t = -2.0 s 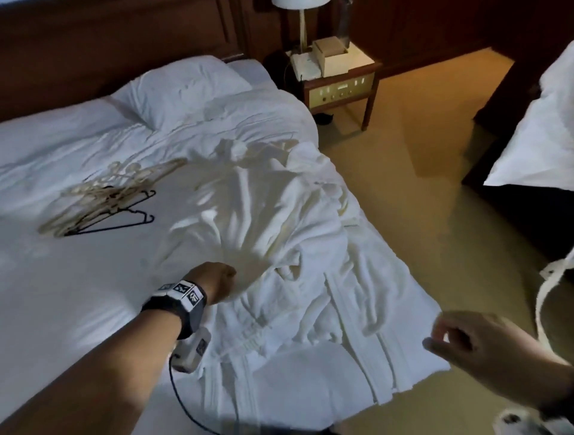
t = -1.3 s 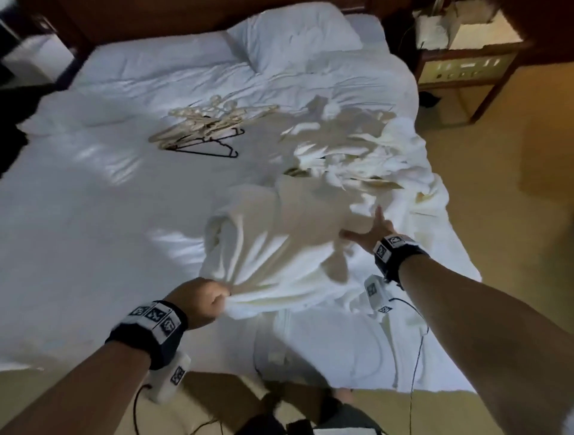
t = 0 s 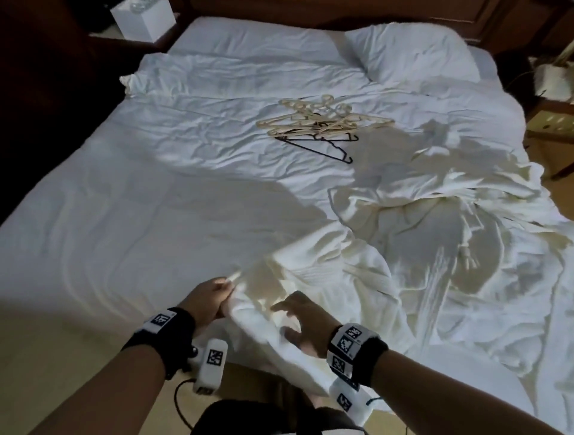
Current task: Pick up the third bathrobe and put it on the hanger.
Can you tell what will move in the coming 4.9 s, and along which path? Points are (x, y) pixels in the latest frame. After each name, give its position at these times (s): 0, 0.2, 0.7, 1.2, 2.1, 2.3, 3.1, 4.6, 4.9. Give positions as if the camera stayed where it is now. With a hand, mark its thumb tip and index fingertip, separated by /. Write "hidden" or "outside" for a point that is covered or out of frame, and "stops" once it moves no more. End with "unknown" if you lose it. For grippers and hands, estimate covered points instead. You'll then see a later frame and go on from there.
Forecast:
white bathrobe with belt: (309, 296) (264, 296) (80, 255) (125, 214) (213, 213) (219, 220) (217, 220) (144, 207) (121, 215)
dark red plastic hanger: (318, 147) (318, 147) (318, 147) (318, 147) (318, 147) (318, 147) (307, 178) (206, 180) (158, 181)
left hand: (234, 284)/(238, 291) (190, 266)/(202, 272) outside (48, 137)/(43, 145) (207, 204)/(212, 197) (209, 215)/(218, 209) (212, 207)/(214, 209) (143, 153)/(144, 158) (127, 151)/(130, 154)
right hand: (282, 330)/(273, 304) (275, 295)/(289, 252) (161, 225)/(163, 217) (207, 163)/(218, 166) (294, 188)/(298, 173) (290, 198)/(296, 180) (294, 192)/(296, 181) (226, 169)/(235, 185) (182, 179)/(183, 191)

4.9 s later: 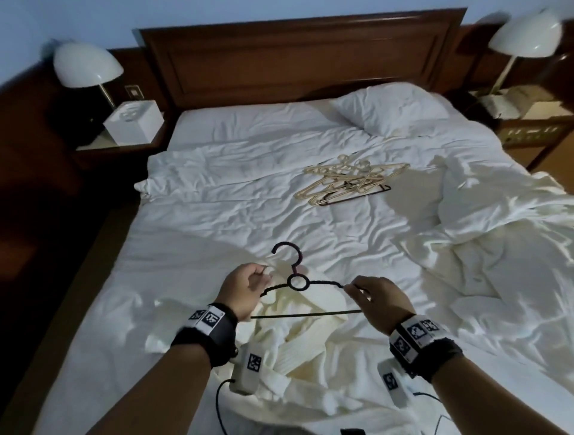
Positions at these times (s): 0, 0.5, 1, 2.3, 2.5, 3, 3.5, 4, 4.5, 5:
white bathrobe with belt: (291, 350) (301, 369) (319, 369) (299, 400) (288, 384) (256, 390) (262, 374) (298, 352) (291, 433) hidden
dark red plastic hanger: (300, 294) (293, 314) (298, 321) (283, 349) (244, 316) (251, 291) (260, 300) (315, 216) (245, 289) hidden
left hand: (270, 272)/(269, 274) (269, 276)/(270, 286) (278, 281)/(282, 276) (278, 355)/(270, 320) (236, 332)/(230, 321) (246, 307)/(262, 285) (191, 320)/(190, 316) (307, 308)/(298, 313) (203, 346)/(182, 343) unknown
right hand: (347, 287)/(356, 300) (344, 311)/(358, 332) (346, 317)/(358, 336) (318, 319)/(310, 308) (354, 283)/(346, 279) (268, 310)/(284, 274) (274, 298)/(304, 296) (315, 243)/(341, 257) (271, 328)/(285, 309) unknown

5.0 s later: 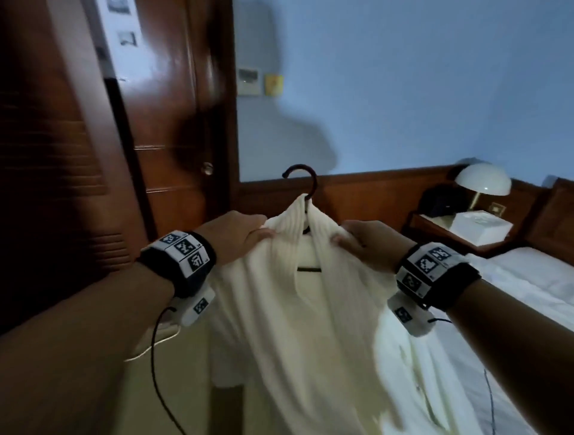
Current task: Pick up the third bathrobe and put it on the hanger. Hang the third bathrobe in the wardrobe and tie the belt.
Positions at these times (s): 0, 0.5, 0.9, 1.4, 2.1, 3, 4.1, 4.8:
white bathrobe with belt: (318, 332) outside outside outside outside outside outside outside
dark red plastic hanger: (307, 224) outside outside outside outside outside outside outside
left hand: (276, 229)/(256, 239) outside outside outside unknown
right hand: (331, 237)/(344, 246) outside outside outside outside outside outside outside

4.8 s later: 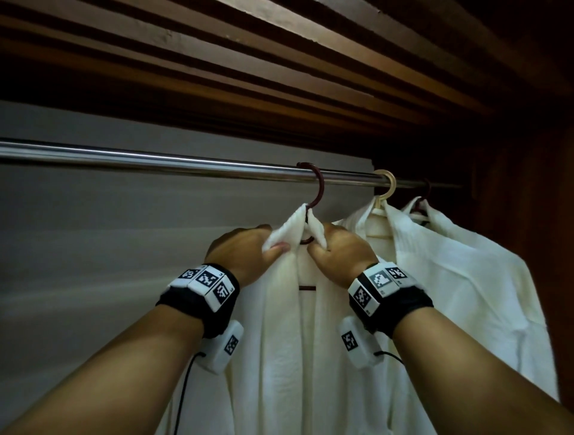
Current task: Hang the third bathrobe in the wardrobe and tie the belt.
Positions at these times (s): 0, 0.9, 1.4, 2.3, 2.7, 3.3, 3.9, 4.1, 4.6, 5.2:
white bathrobe with belt: (291, 336) (298, 393) (312, 380) (304, 410) (301, 408) (312, 414) (333, 412) (332, 415) (321, 421) (317, 415)
left hand: (287, 241)/(271, 248) (278, 289)/(250, 235) outside outside outside outside outside outside outside outside
right hand: (313, 243)/(313, 240) (319, 339)/(340, 270) outside outside outside outside outside outside outside outside

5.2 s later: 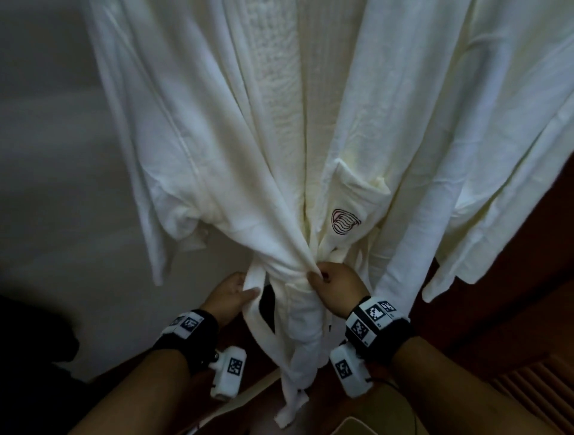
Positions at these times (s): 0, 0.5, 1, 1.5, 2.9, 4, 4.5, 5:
white bathrobe with belt: (296, 166) (293, 173) (284, 177) (287, 179) (247, 193) (281, 184) stops
left hand: (262, 287)/(256, 281) (233, 295)/(253, 289) (240, 305)/(244, 300) (284, 298)/(261, 306) (250, 313)/(255, 308) (274, 326)/(281, 298) (267, 317)/(271, 327) (274, 306)/(266, 319)
right hand: (308, 272)/(313, 285) (327, 294)/(310, 284) (298, 308)/(288, 299) (284, 341)/(305, 339) (264, 143)/(245, 88) (293, 314)/(297, 310) (321, 314)/(323, 320) (292, 308)/(288, 296)

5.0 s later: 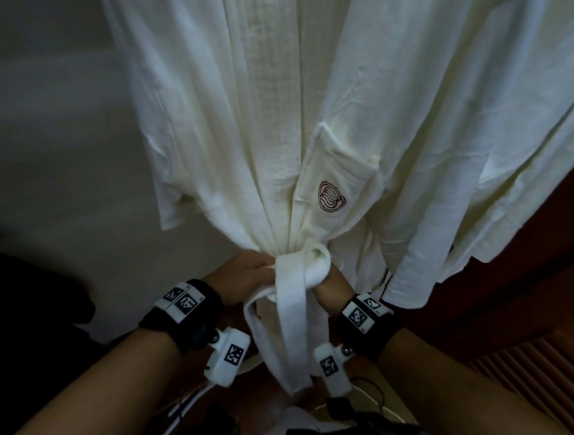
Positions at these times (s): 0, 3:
white bathrobe with belt: (287, 152) (301, 181)
left hand: (281, 273)/(273, 285) (305, 285)/(301, 292)
right hand: (298, 278)/(294, 266) (428, 343)/(433, 340)

